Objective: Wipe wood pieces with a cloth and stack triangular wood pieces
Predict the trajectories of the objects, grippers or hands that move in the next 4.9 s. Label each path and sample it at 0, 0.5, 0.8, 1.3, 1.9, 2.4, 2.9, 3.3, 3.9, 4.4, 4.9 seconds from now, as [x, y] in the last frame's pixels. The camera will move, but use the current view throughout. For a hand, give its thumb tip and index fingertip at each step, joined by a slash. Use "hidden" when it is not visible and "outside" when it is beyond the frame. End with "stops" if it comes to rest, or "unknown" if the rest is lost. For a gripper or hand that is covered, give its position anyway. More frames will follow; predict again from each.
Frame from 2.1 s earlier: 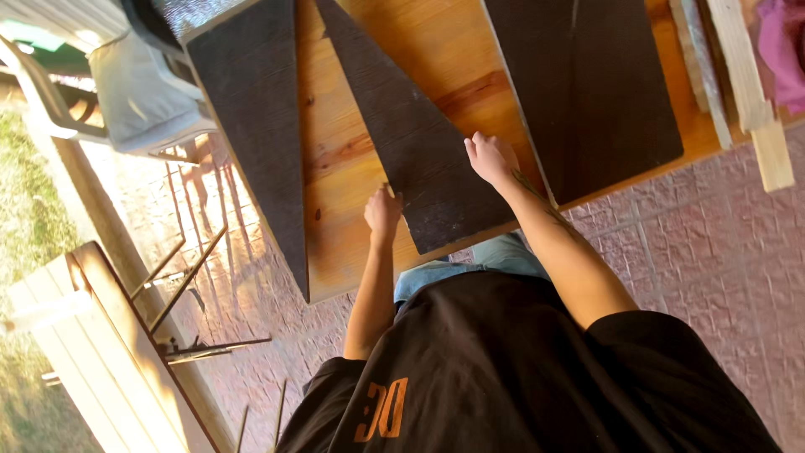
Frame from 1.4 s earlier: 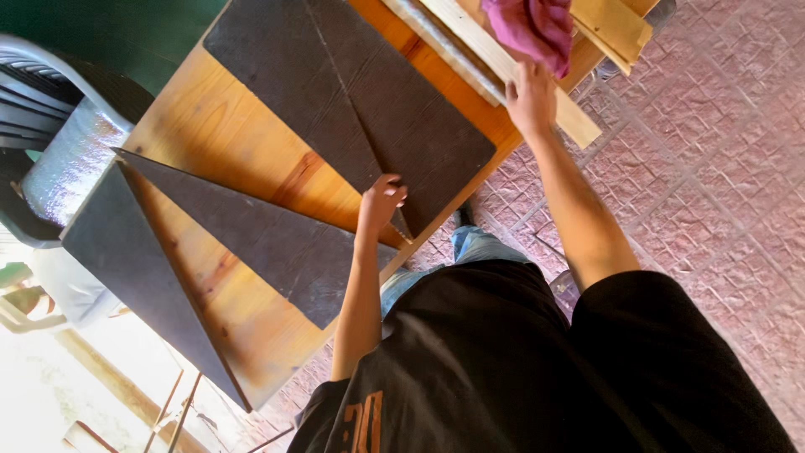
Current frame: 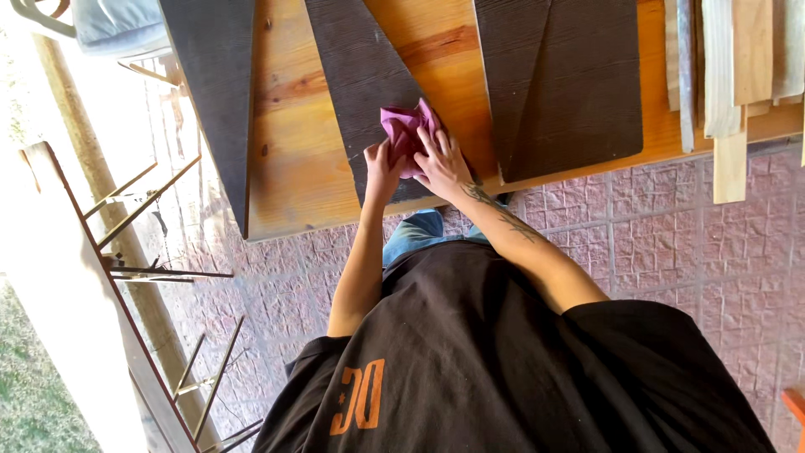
pink cloth: [413, 133] [412, 143] [397, 127] [365, 147] [351, 157] [364, 115] [405, 126] [378, 141] [375, 96] [392, 110] [360, 81]
left hand: [406, 157]/[390, 137] [362, 178]/[344, 159] [362, 178]/[347, 161] [341, 184]/[333, 174] [329, 191]/[324, 187] [341, 184]/[335, 177] [345, 179]/[337, 174] [373, 180]/[354, 169] [375, 180]/[351, 173] [377, 181]/[349, 175] [377, 173]/[346, 152]
right hand: [419, 174]/[420, 156] [429, 179]/[419, 160] [413, 163]/[406, 140] [378, 185]/[370, 160] [378, 192]/[360, 171] [384, 153]/[373, 129] [423, 161]/[416, 137] [403, 176]/[388, 152] [398, 130]/[395, 115] [417, 144]/[415, 116] [373, 119]/[359, 97]

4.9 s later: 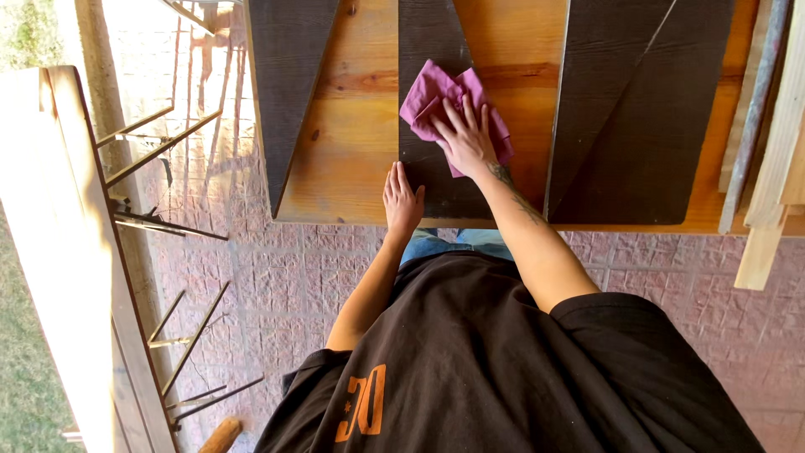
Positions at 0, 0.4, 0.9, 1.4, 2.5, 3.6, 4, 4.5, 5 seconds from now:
pink cloth: [447, 107] [427, 127] [442, 129] [450, 120] [437, 36] [414, 9] outside outside outside
left hand: [424, 189]/[399, 163] [432, 193]/[399, 155] [430, 195]/[399, 157] [431, 185]/[403, 156] [441, 132]/[419, 102] [461, 145]/[429, 94] stops
right hand: [438, 139]/[430, 115] [416, 161]/[411, 135] [422, 164]/[426, 131] [432, 155]/[434, 124] [423, 78]/[429, 49] [401, 51]/[405, 15] [408, 32]/outside [403, 25]/outside outside

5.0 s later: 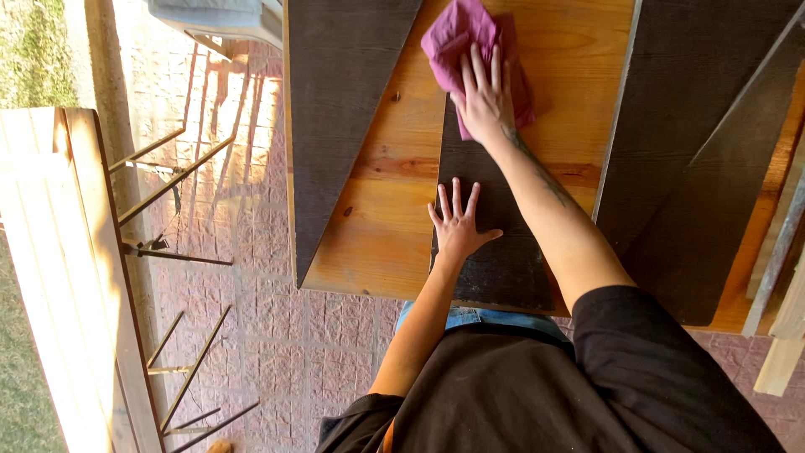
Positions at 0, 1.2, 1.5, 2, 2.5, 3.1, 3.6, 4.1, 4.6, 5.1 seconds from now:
pink cloth: [468, 50] [464, 6] [464, 14] [467, 27] [467, 148] [476, 116] [457, 206] [470, 220] [450, 254] [368, 219]
left hand: [502, 233]/[476, 184] [502, 234]/[476, 184] [502, 235]/[476, 184] [503, 234]/[476, 187] [457, 213]/[446, 190] [437, 249]/[428, 231] [441, 235]/[412, 215] [472, 239]/[440, 214] [452, 264]/[420, 240] [342, 231]/[352, 216]
right hand: [449, 89]/[462, 53] [439, 35]/outside [441, 49]/[461, 15] [445, 64]/[465, 29] [448, 184]/[455, 153] [457, 153]/[467, 120] [456, 251]/[456, 216] [473, 253]/[479, 246] [452, 310]/[458, 282] [368, 254]/[359, 229]

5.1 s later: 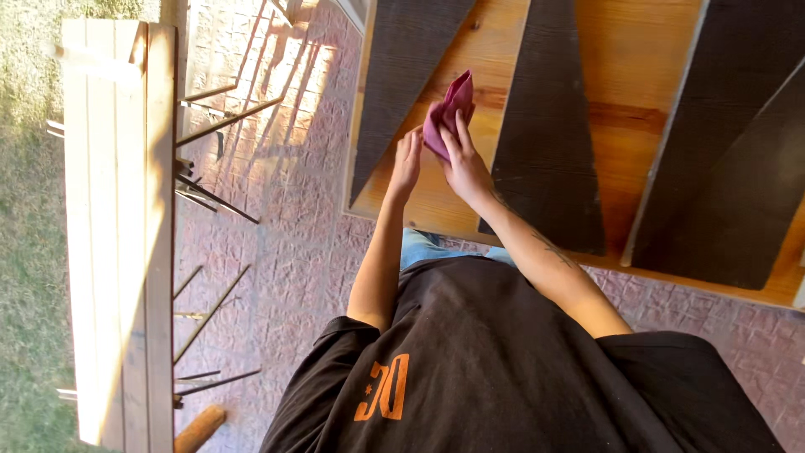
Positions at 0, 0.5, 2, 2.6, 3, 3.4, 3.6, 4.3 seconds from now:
pink cloth: [448, 116] [395, 56] [354, 166] [351, 134] [376, 105] [372, 74] [386, 91] [387, 59]
dark triangular wood piece: [405, 50] [405, 35] [400, 54] [398, 48] [400, 46] [400, 25] [401, 21] [404, 3]
left hand: [417, 131]/[426, 123] [359, 181]/[366, 190] [346, 190]/[360, 191] [322, 196]/[358, 190] [359, 192]/[364, 189] [383, 162]/[356, 139] [393, 165]/[363, 130] [403, 137]/[369, 110]
right hand: [439, 155]/[438, 124] [385, 86]/[389, 63] [372, 184]/[346, 181] [360, 156]/[333, 146] [377, 129]/[355, 117] [373, 101]/[352, 75] [391, 120]/[374, 106] [386, 99]/[372, 69]

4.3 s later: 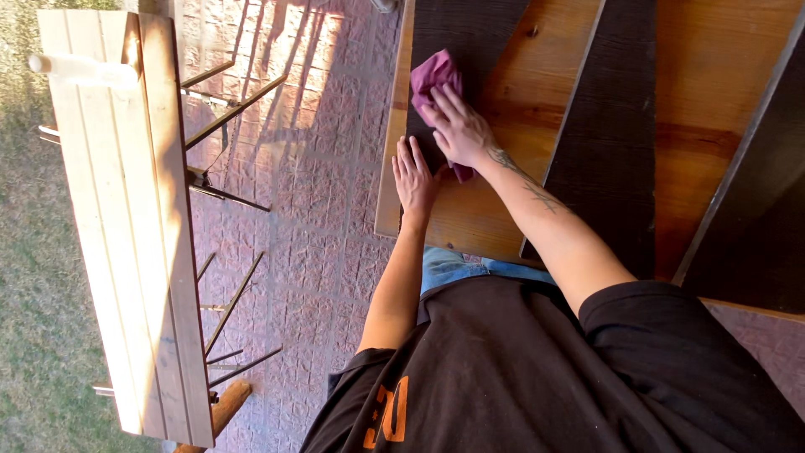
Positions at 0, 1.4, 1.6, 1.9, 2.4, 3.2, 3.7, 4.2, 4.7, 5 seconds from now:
pink cloth: [436, 88] [444, 72] [491, 19] outside [440, 34] outside outside outside outside outside
dark triangular wood piece: [463, 28] outside stops
left hand: [446, 163]/[411, 138] [449, 168]/[417, 138] [458, 152]/[430, 118] [464, 139]/[438, 102] [463, 140]/[433, 103] [462, 138]/[433, 103] [463, 133]/[434, 110] [463, 137]/[444, 90] stops
right hand: [433, 131]/[420, 100] [432, 113]/[423, 86] [466, 61]/[466, 28] [466, 28]/outside [423, 84]/[429, 44] [454, 21]/outside [431, 27]/outside [416, 26]/outside [419, 23]/outside [443, 17]/outside

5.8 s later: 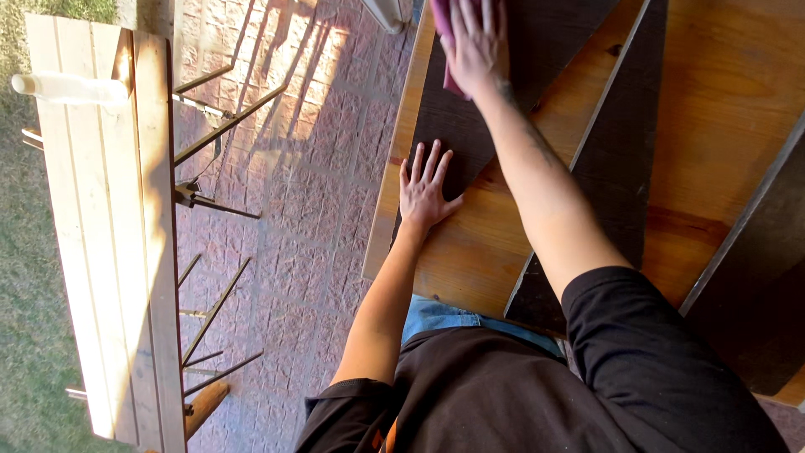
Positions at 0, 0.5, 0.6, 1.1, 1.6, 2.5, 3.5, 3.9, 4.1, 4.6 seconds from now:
pink cloth: [450, 25] [458, 25] [464, 21] [487, 11] [534, 13] [500, 50] [528, 224] [651, 272] [762, 306] outside
left hand: [462, 198]/[449, 150] [462, 199]/[449, 152] [462, 198]/[449, 152] [464, 197]/[451, 151] [465, 193]/[452, 149] [469, 191]/[455, 151] [517, 250]/[494, 220] [634, 307]/[628, 266] [730, 333]/[739, 290] outside
right hand: [440, 30]/outside [448, 48]/[460, 11] [458, 27]/outside [479, 24]/outside [525, 16]/outside [483, 101]/[489, 61] [514, 280]/[523, 252] [608, 321]/[634, 300] [698, 347]/[739, 334] outside

